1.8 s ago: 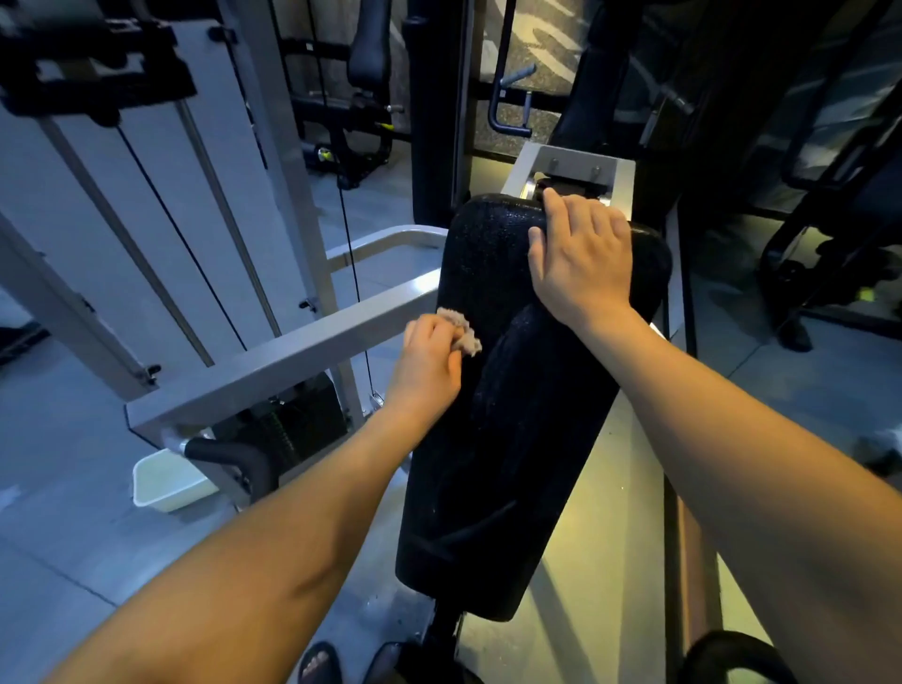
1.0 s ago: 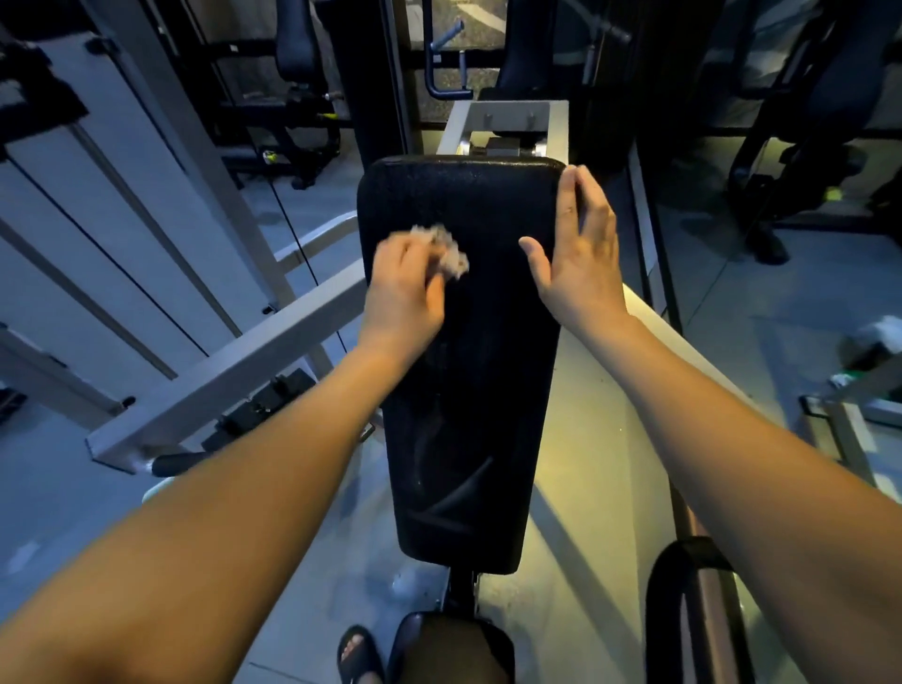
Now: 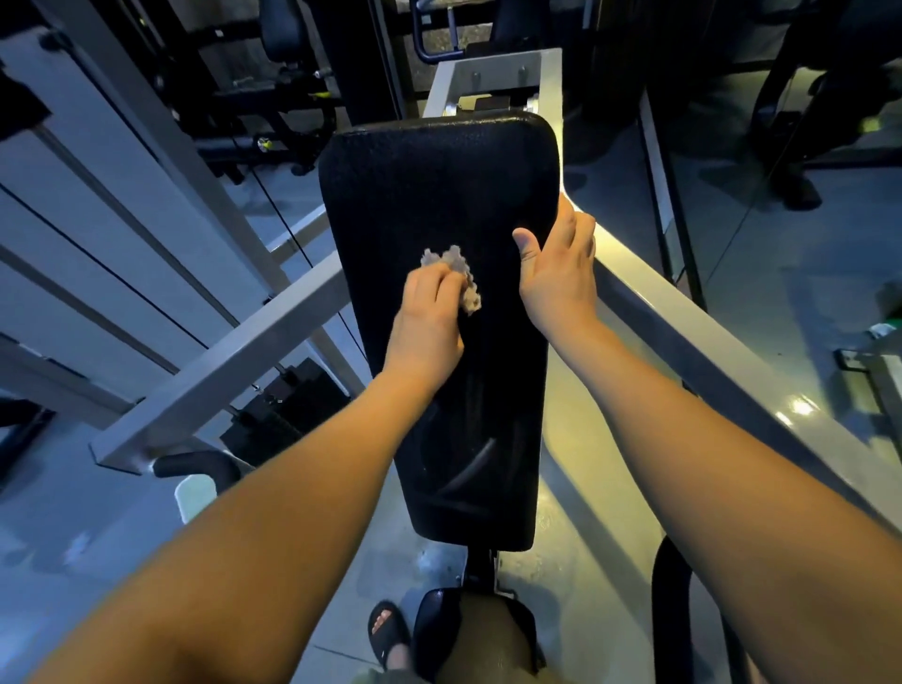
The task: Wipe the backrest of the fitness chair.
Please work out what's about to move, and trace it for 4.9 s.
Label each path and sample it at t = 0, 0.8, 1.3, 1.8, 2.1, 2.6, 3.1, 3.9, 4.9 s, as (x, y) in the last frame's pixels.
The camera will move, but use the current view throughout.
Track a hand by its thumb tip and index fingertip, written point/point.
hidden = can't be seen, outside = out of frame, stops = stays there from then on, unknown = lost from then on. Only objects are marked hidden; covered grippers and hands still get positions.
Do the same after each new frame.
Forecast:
small beige cleaning cloth: (457, 275) (461, 346) (491, 249) (514, 148) (508, 256) (548, 141) (509, 310) (529, 368) (525, 413)
left hand: (446, 318)/(456, 286) (449, 378)/(463, 340) (480, 299)/(494, 267) (488, 185)/(502, 155) (491, 296)/(507, 241) (511, 186)/(543, 146) (502, 331)/(507, 304) (525, 376)/(519, 371) (522, 401)/(516, 400)
right hand: (520, 230)/(567, 197) (525, 245)/(563, 195) (535, 271)/(566, 216) (538, 274)/(562, 220) (538, 275)/(562, 220) (545, 282)/(565, 229) (554, 318)/(551, 299) (542, 342)/(532, 355) (534, 378)/(529, 380)

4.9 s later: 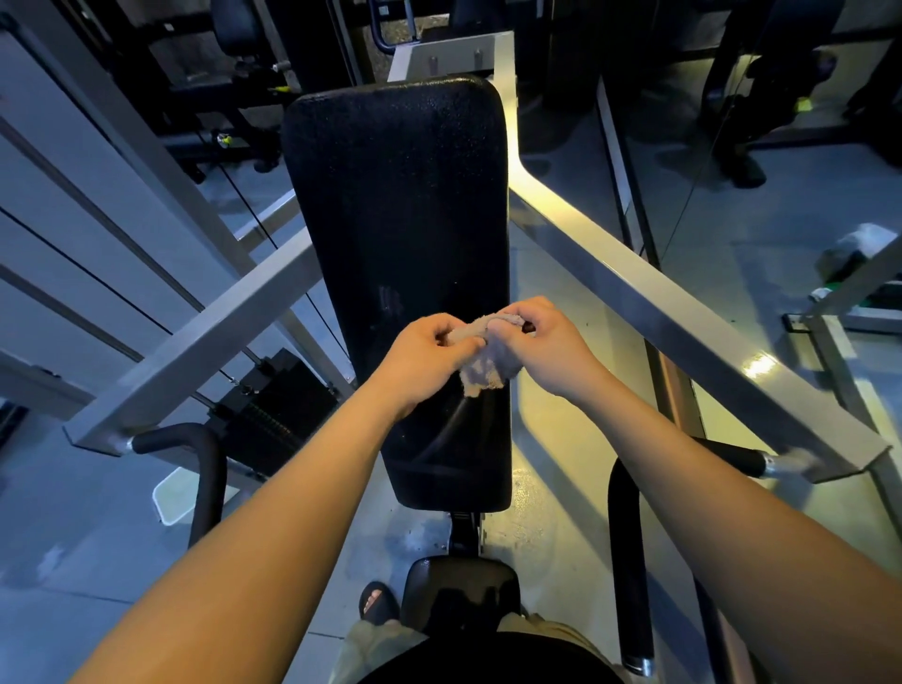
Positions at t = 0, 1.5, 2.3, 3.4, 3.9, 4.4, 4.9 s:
small beige cleaning cloth: (486, 353) (477, 309) (519, 200) (516, 354) (514, 318) (456, 231) (420, 185)
left hand: (483, 340)/(478, 341) (413, 278)/(414, 194) (444, 280)/(415, 194) (449, 279)/(421, 198) (428, 280)/(418, 196) (378, 302)/(363, 236) (363, 326)/(353, 257)
right hand: (493, 321)/(489, 323) (486, 327)/(475, 313) (533, 220)/(515, 205) (528, 361)/(519, 355) (527, 318)/(513, 316) (467, 250)/(457, 240) (434, 194)/(424, 190)

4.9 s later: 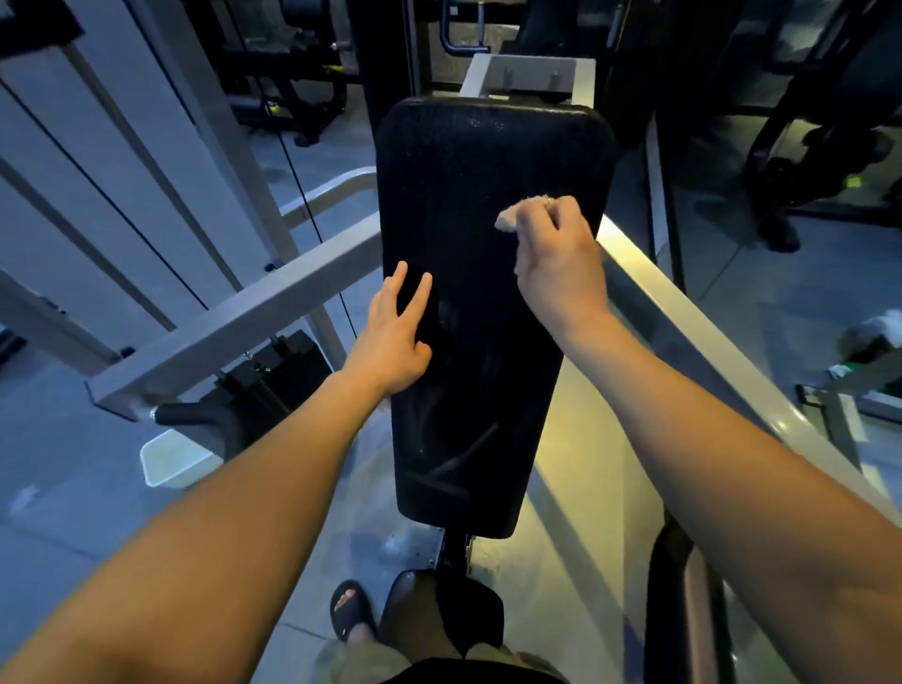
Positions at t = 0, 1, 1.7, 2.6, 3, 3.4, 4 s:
small beige cleaning cloth: (517, 213) (475, 341) (458, 341) (426, 220) (452, 366) (431, 296) (479, 318)
left hand: (420, 341)/(425, 269) (413, 350)/(420, 278) (393, 380)/(405, 315) (392, 383)/(406, 316) (390, 381)/(404, 321) (394, 382)/(407, 320) (413, 389)/(409, 322)
right hand: (531, 225)/(519, 217) (478, 365)/(467, 338) (470, 363)/(456, 342) (444, 239)/(427, 222) (465, 385)/(452, 375) (447, 312)/(432, 297) (492, 336)/(480, 320)

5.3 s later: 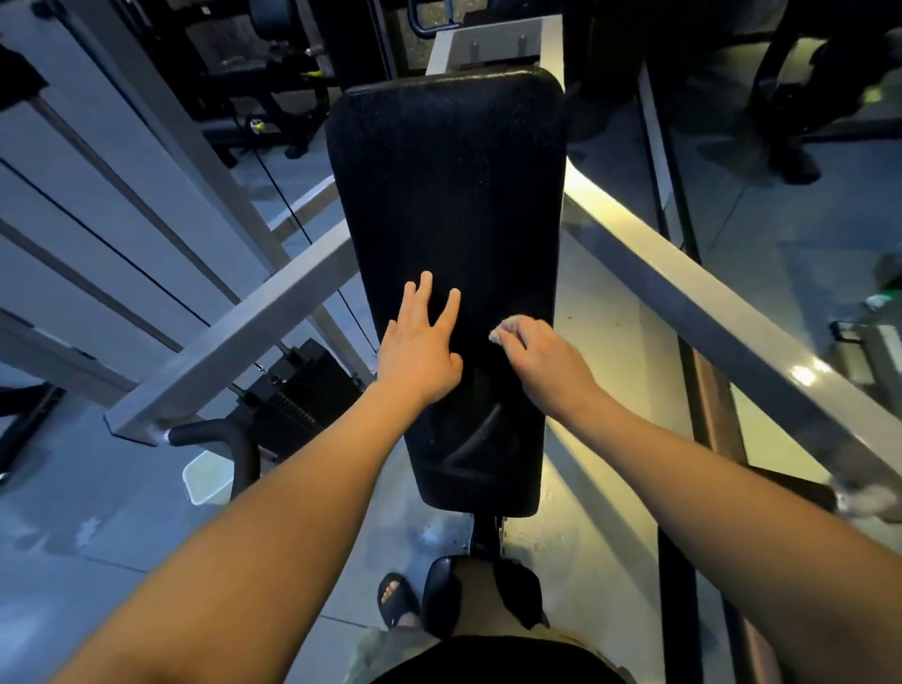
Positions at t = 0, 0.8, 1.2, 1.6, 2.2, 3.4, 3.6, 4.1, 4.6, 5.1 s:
small beige cleaning cloth: (500, 333) (539, 373) (552, 346) (553, 332) (504, 351) (447, 328) (447, 259) (395, 289) (387, 365) (317, 273)
left hand: (452, 353)/(450, 287) (460, 354)/(454, 287) (464, 358)/(456, 288) (469, 361)/(456, 290) (418, 361)/(413, 288) (353, 390)/(359, 367) (353, 385)/(357, 363) (353, 380)/(350, 356) (374, 358)/(384, 357) (315, 265)/(315, 276)
right hand: (489, 352)/(488, 348) (557, 388)/(544, 374) (561, 351)/(553, 334) (563, 328)/(545, 329) (508, 346)/(499, 346) (470, 349)/(448, 334) (459, 275)/(450, 263) (401, 307)/(395, 286) (392, 374)/(385, 360) (439, 287)/(416, 262)

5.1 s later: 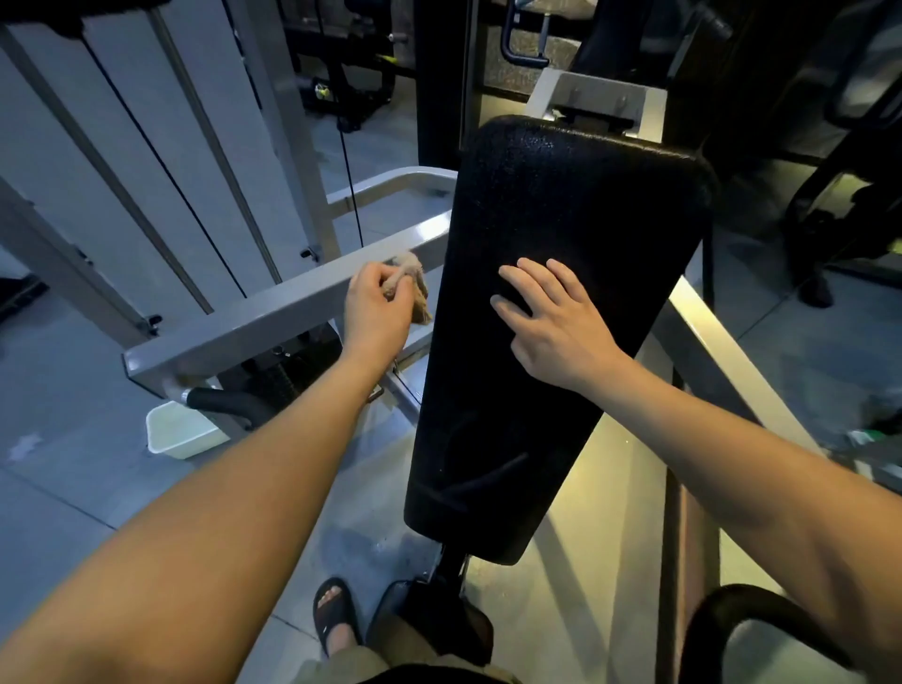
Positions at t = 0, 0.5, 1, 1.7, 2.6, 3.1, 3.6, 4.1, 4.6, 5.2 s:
small beige cleaning cloth: (409, 282) (438, 229) (434, 254) (438, 253) (419, 366) (418, 360) (417, 390) stops
left hand: (408, 274)/(406, 284) (438, 220)/(438, 208) (436, 253)/(452, 264) (437, 250)/(451, 269) (417, 367)/(423, 383) (426, 355)/(433, 356) (416, 391)/(429, 406) (418, 401)/(433, 396) (414, 407)/(431, 388) (410, 393)/(423, 376)
right hand: (523, 331)/(507, 299) (511, 329)/(502, 291) (510, 326)/(502, 289) (510, 327)/(501, 290) (507, 358)/(489, 322) stops

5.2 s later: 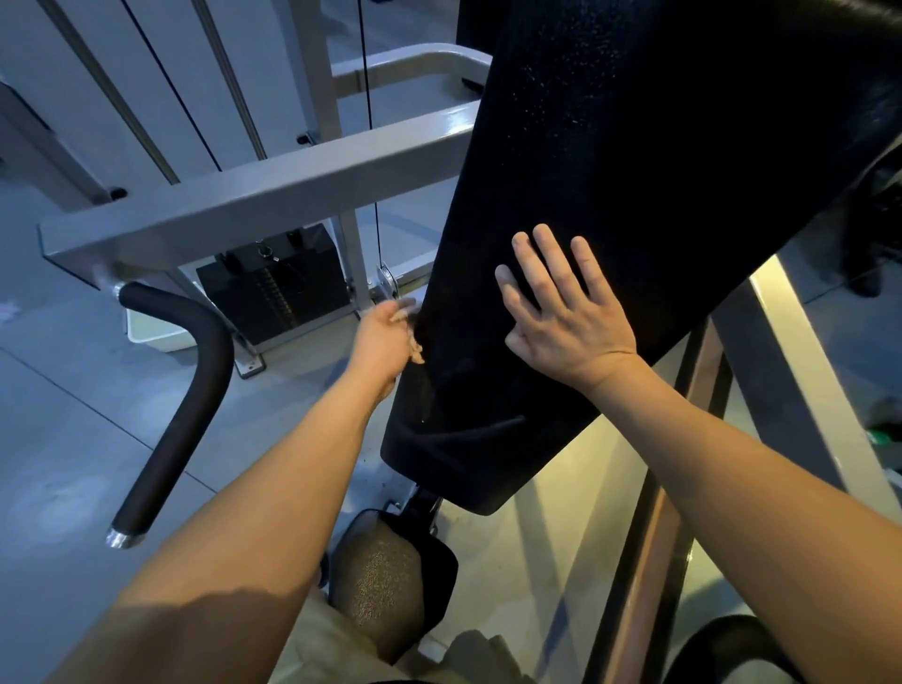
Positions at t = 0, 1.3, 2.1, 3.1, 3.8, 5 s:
small beige cleaning cloth: (407, 327) (478, 276) (509, 289) (555, 290) (583, 343) (614, 361)
left hand: (399, 328)/(417, 309) (467, 290)/(475, 273) (488, 315)/(502, 286) (523, 333)/(559, 292) (557, 359)/(574, 330) (593, 356)/(611, 339)
right hand: (518, 308)/(509, 256) (541, 399)/(542, 387) (617, 370)/(644, 381) (616, 379)/(646, 389) (608, 382)/(639, 387) (607, 385)/(639, 391)

